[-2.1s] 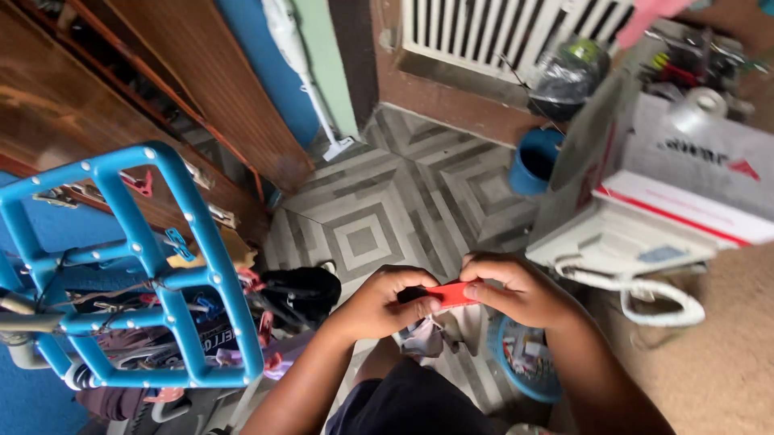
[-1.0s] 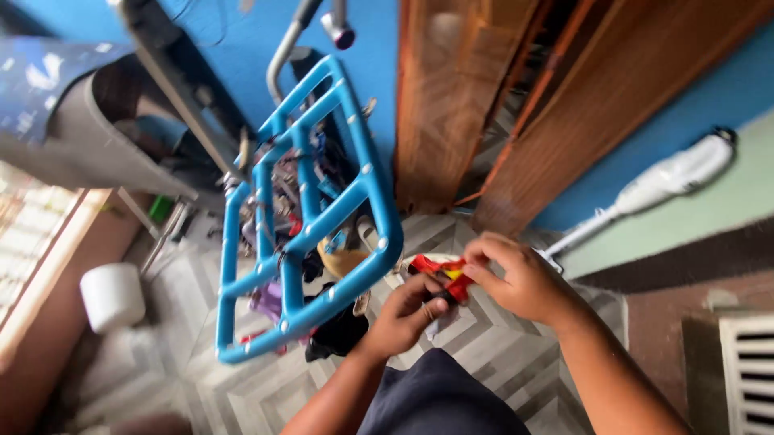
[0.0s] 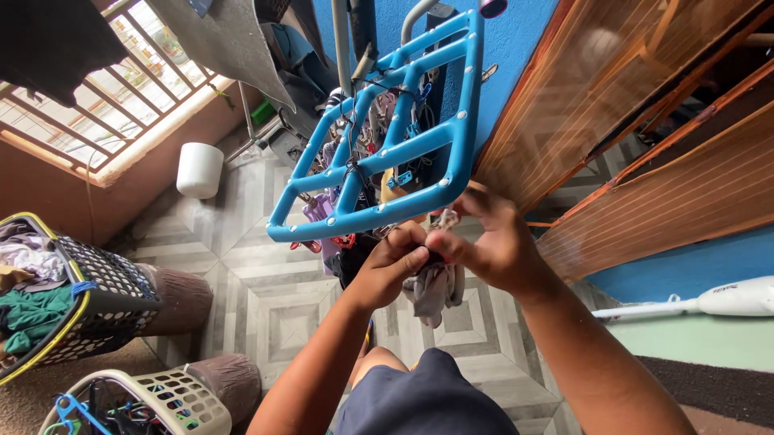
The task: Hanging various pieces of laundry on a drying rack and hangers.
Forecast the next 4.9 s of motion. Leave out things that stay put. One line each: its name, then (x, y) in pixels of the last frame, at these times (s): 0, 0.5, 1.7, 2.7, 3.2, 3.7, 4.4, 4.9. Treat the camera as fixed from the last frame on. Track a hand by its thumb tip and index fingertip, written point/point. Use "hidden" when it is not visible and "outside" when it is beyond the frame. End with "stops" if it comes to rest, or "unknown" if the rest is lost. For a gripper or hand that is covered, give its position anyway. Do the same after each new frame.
blue plastic clip hanger rack: (385, 135) (385, 135) (383, 132) (395, 134) (412, 145) (406, 149) stops
grey socks with red cuffs: (433, 284) (434, 285) (434, 298) (391, 292) (376, 308) (356, 273) hidden hidden
left hand: (425, 253)/(425, 252) (431, 258)/(433, 256) (429, 271)/(430, 271) (403, 266)/(419, 249) (396, 267)/(399, 267) (352, 300)/(355, 260) (154, 316)/(151, 304) (30, 365)/(28, 359)
right hand: (433, 242)/(434, 194) (444, 224)/(448, 222) (454, 249)/(487, 251) (389, 242)/(394, 226) (408, 252)/(408, 252) (393, 296)/(390, 293) (199, 299)/(198, 295) (41, 301)/(44, 297)

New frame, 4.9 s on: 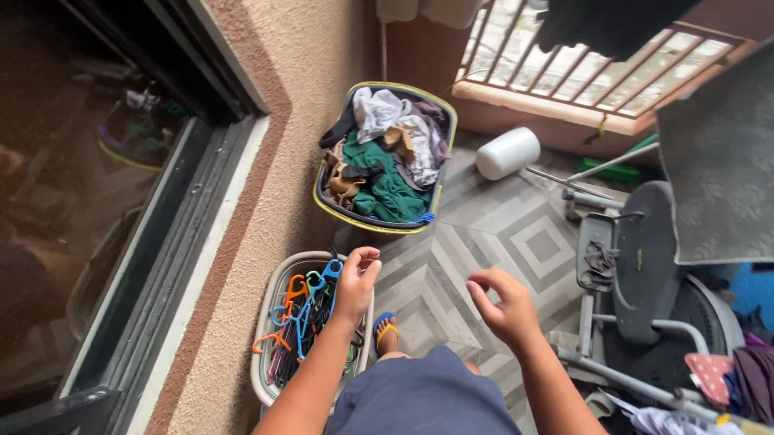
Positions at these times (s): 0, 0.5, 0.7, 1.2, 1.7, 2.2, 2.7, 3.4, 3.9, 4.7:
tan sock: (399, 141) (399, 141) (399, 141) (408, 139) (396, 132) (504, 228) (653, 426) outside outside outside
tan sock: (341, 186) (341, 186) (341, 186) (340, 196) (385, 174) (486, 213) (622, 375) outside outside outside
left hand: (379, 263)/(379, 254) (360, 233)/(354, 224) (353, 213)/(337, 200) (343, 208)/(337, 209) (393, 187)/(389, 184) (480, 254)/(479, 246) outside/(612, 419) outside outside outside
right hand: (472, 286)/(474, 281) (402, 210)/(403, 202) (401, 177)/(412, 175) (418, 148)/(424, 149) (409, 168)/(416, 158) (491, 246)/(486, 247) (642, 419)/(611, 400) outside outside outside

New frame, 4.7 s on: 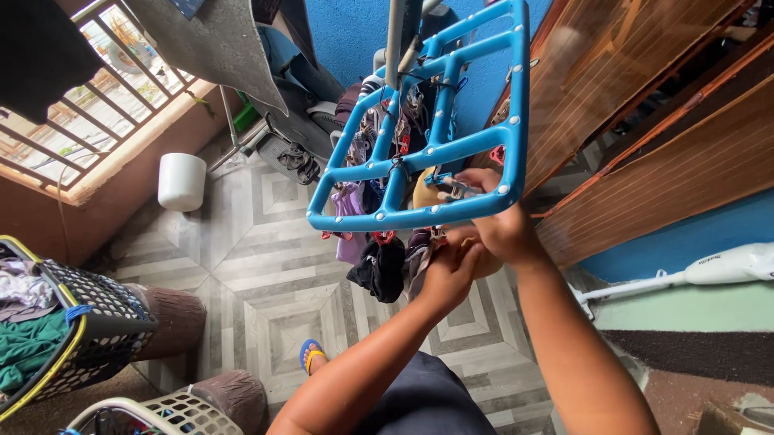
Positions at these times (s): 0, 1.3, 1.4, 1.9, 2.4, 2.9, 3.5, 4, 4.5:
tan sock: (476, 254) (458, 234) (458, 236) (453, 238) (450, 238) (454, 244) (454, 244) (448, 243) (446, 243)
tan sock: (474, 254) (455, 234) (455, 236) (451, 238) (448, 238) (451, 244) (451, 244) (446, 243) (444, 243)
left hand: (480, 247)/(483, 236) (447, 204)/(439, 194) (448, 205)/(433, 180) (445, 207)/(444, 199) (444, 209)/(441, 203) (447, 213)/(444, 207) (446, 214)/(447, 210) (446, 213)/(447, 211) (440, 211)/(445, 208)
right hand: (466, 202)/(462, 179) (438, 192)/(447, 171) (439, 185)/(444, 169) (444, 179)/(453, 173) (443, 181)/(451, 179) (444, 181)/(449, 179) (445, 183)/(472, 158) (443, 182)/(461, 155) (441, 192)/(441, 181)

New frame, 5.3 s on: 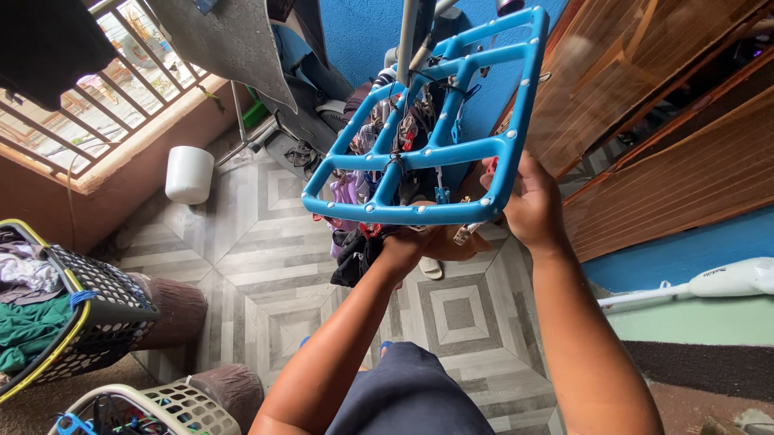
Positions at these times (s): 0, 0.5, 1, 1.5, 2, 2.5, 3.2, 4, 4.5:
tan sock: (455, 245) (440, 247) (439, 248) (436, 246) (435, 245) (434, 245) (439, 248) (459, 257) (455, 251)
tan sock: (451, 245) (438, 247) (437, 248) (435, 246) (433, 246) (433, 245) (437, 248) (454, 257) (450, 252)
right hand: (488, 176)/(493, 149) (435, 207)/(445, 200) (432, 204)/(433, 197) (431, 199)/(433, 199) (432, 198)/(434, 195) (437, 199)/(436, 196) (447, 199)/(447, 196) (450, 215)/(448, 202) (444, 202)/(445, 196)

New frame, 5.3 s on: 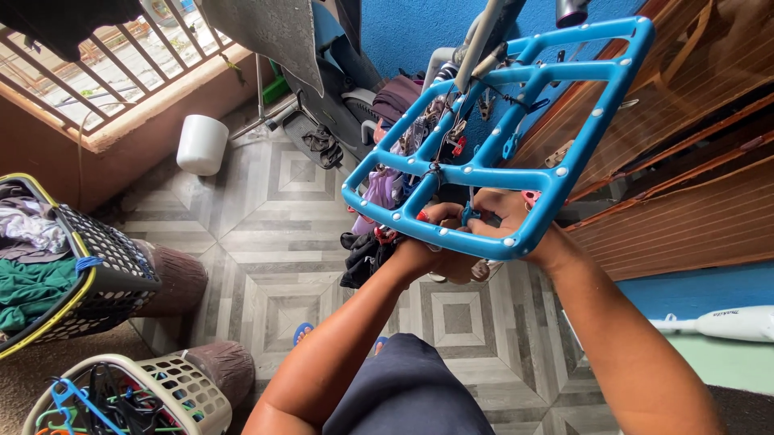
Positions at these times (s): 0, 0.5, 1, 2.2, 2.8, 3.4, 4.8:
blue plastic clip hanger rack: (493, 139) (496, 143) (499, 140) (513, 139) (513, 150) (508, 126) (503, 145)
tan sock: (457, 266) (458, 274) (459, 272) (459, 292) (451, 295) (453, 288) (487, 272)
tan sock: (453, 266) (455, 274) (455, 272) (454, 289) (446, 292) (449, 288) (482, 271)
left hand: (468, 233)/(464, 217) (467, 242)/(466, 222) (462, 238)/(462, 225) (452, 240)/(457, 239) (436, 227)/(450, 236) (450, 257)/(456, 243) (481, 258)/(478, 238)
right hand: (469, 226)/(474, 216) (468, 232)/(479, 231) (464, 230)/(477, 228) (460, 240)/(457, 239) (455, 249)/(454, 239) (478, 231)/(478, 220) (505, 230)/(508, 225)

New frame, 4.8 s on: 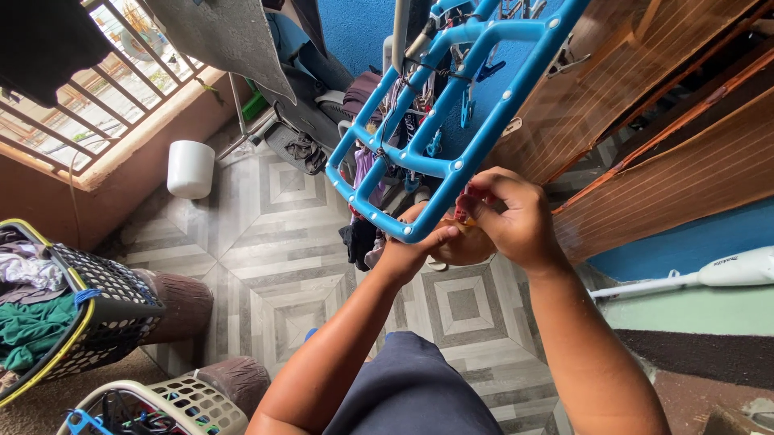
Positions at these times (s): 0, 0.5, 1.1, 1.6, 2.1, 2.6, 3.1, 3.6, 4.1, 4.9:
blue plastic clip hanger rack: (447, 115) (446, 114) (452, 111) (459, 100) (461, 105) (470, 115) (468, 130) (469, 128) (472, 128) (477, 125)
tan sock: (462, 245) (458, 249) (446, 243) (445, 182) stops
tan sock: (458, 245) (454, 249) (443, 243) (445, 184) stops
left hand: (453, 232)/(450, 214) (425, 221)/(428, 214) (411, 202)/(389, 181) (402, 196)/(403, 183) (398, 205)/(398, 196) (407, 219)/(408, 207) (405, 220)/(407, 210) (392, 218)/(393, 206) (390, 217)/(392, 206) (385, 211)/(395, 205)
right hand: (464, 198)/(466, 193) (461, 206)/(464, 202) (461, 198)/(452, 185) (484, 245)/(483, 248) (419, 226)/(421, 198) (409, 215)/(406, 202) (407, 215)/(408, 208) (400, 210)/(393, 217) (402, 211)/(396, 217) (370, 210)/(387, 201)

